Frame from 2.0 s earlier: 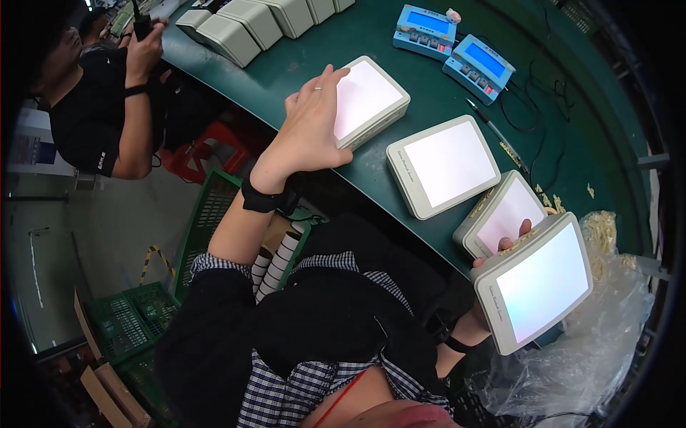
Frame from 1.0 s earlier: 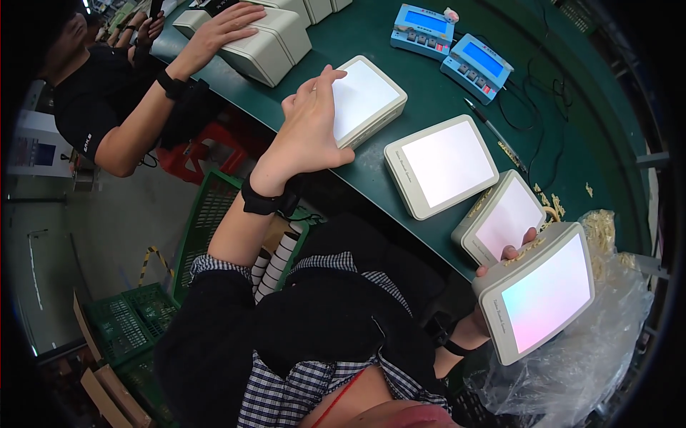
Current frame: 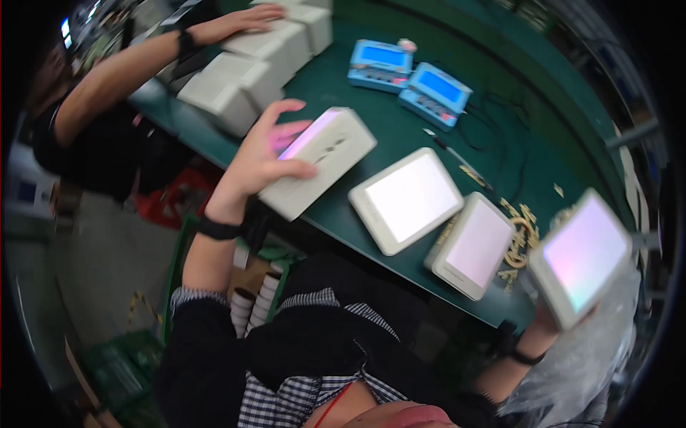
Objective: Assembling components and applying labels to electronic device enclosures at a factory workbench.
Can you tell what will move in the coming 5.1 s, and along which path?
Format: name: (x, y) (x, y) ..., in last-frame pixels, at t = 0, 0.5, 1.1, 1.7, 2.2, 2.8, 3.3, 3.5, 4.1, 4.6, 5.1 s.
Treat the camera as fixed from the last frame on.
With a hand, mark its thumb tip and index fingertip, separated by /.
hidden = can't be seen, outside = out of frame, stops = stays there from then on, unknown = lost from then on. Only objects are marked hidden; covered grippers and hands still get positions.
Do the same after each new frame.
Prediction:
cream speaker with lit screen: (580, 258) (571, 128) (585, 146) stops
cream speaker with lit screen: (319, 163) (305, 154) (348, 123) (399, 166) (434, 146) (571, 86) (551, 98) (567, 124) stops
cream speaker with perforated grille: (217, 103) (217, 103) (217, 103) (217, 103) (217, 103) (217, 103) (217, 103) (217, 103) (235, 116) (247, 124) (344, 165)
cream speaker with perforated grille: (248, 80) (248, 80) (248, 80) (248, 80) (248, 80) (240, 85) (238, 90) (246, 81) (259, 85) (268, 97) (308, 136)
left hand: (311, 171)/(303, 106) (276, 145)/(303, 110) (305, 113)/(334, 94) (406, 143)/(400, 129) (443, 140)/(425, 117) (258, 83)/(213, 65) (252, 93)/(220, 68) (261, 92)/(237, 66) (206, 104)/(272, 66) (225, 120)/(275, 104) (287, 146)/(330, 163)
right hand: (593, 301)/(593, 260) (585, 116)/(571, 118) (564, 75)/(580, 65) (409, 227)/(408, 163) (447, 222)/(455, 157) (561, 108)/(580, 96) (540, 109)/(561, 101) (578, 120)/(583, 105) (511, 399)/(511, 342) (495, 361)/(513, 303) (482, 328)/(490, 271)

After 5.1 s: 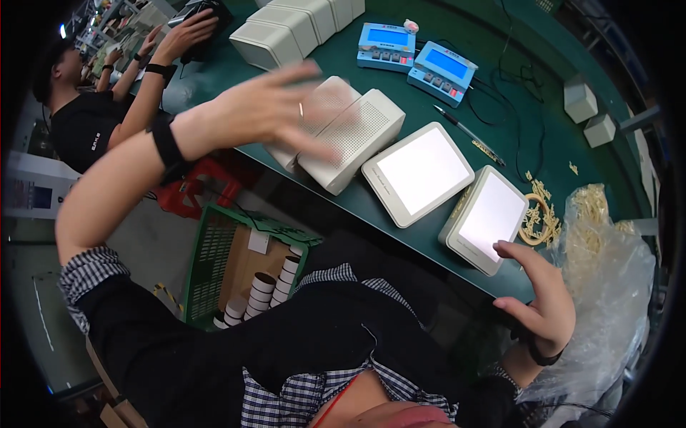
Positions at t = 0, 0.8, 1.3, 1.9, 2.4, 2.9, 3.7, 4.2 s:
cream speaker with perforated grille: (354, 141) (350, 135) (348, 134) (334, 132) stops
cream speaker with perforated grille: (318, 116) (359, 94) (353, 93) (333, 99) stops
gold script logo label: hidden hidden (541, 186) (478, 137) (334, 71) (331, 60) (341, 45) (332, 90)
left hand: (298, 126)/(340, 140) (300, 147)/(370, 86) (306, 157)/(363, 85) (309, 141)/(329, 63) (316, 95)/(319, 64) (311, 76)/(308, 56) (298, 71)/(285, 50) (283, 81)/(279, 70)
right hand: (495, 308)/(503, 247) (546, 198)/(552, 182) (545, 189)/(550, 186) (563, 109)/(565, 105) (359, 66)/(342, 54) (363, 63)/(350, 52) (344, 22)/(337, 32) (340, 87)/(340, 86)

